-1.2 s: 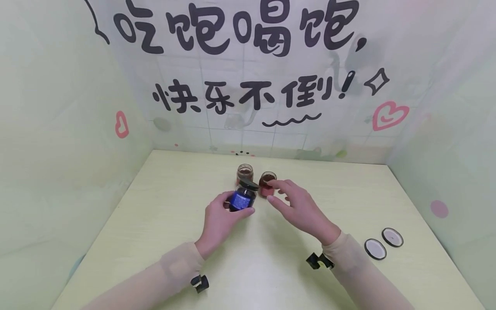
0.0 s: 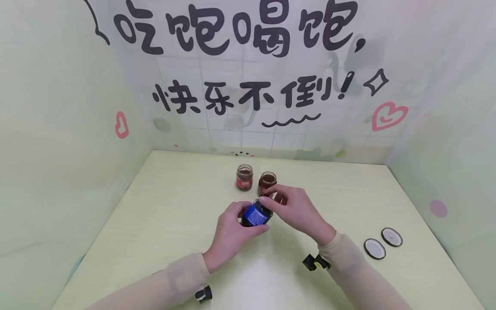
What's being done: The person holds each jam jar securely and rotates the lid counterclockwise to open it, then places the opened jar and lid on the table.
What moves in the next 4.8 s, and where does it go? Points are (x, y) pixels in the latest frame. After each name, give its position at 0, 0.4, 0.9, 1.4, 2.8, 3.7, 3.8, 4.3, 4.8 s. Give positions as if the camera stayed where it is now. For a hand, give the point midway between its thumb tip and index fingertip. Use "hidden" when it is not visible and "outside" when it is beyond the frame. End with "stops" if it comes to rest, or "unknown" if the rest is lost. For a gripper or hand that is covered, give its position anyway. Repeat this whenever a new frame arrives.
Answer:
dark jam jar with blue label: (257, 214) (257, 216) (258, 217) (258, 217) (259, 222) (258, 223) stops
black jar lid with white inside: (265, 204) (266, 205) (268, 206) (269, 206) (273, 211) stops
right hand: (255, 197) (255, 199) (257, 200) (257, 200) (257, 205) (257, 208) stops

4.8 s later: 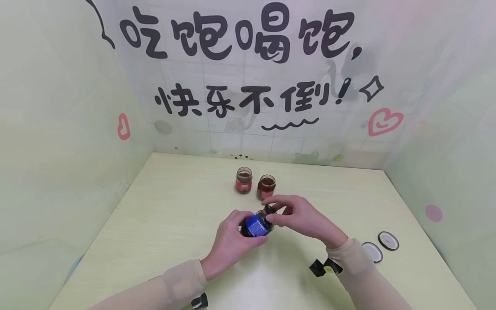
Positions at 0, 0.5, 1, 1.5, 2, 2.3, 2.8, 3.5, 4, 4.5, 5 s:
dark jam jar with blue label: (257, 226) (257, 225) (257, 226) (256, 226) (255, 222) (253, 220) (249, 215) (244, 211) (242, 208) (238, 206) (232, 203)
black jar lid with white inside: (271, 214) (272, 214) (271, 214) (271, 213) (273, 212) (274, 213) (279, 216) (292, 217) (303, 219) (309, 221) (317, 222)
left hand: (256, 227) (256, 227) (256, 226) (255, 226) (251, 223) (249, 221) (246, 217) (241, 213) (239, 210) (235, 208) (229, 205)
right hand: (258, 211) (256, 205) (256, 210) (256, 210) (259, 209) (261, 208) (266, 212) (280, 214) (290, 217) (299, 219) (309, 221)

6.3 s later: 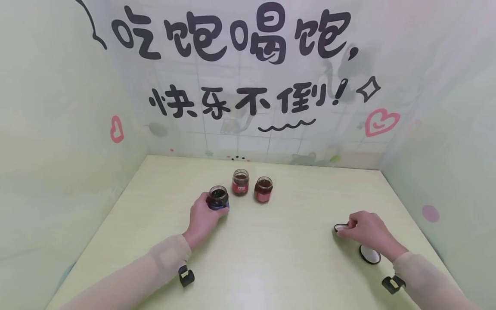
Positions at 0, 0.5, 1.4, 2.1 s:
black jar lid with white inside: (343, 228) (351, 226) (354, 223) (355, 224)
right hand: (337, 233) (347, 232) (348, 230) (345, 226)

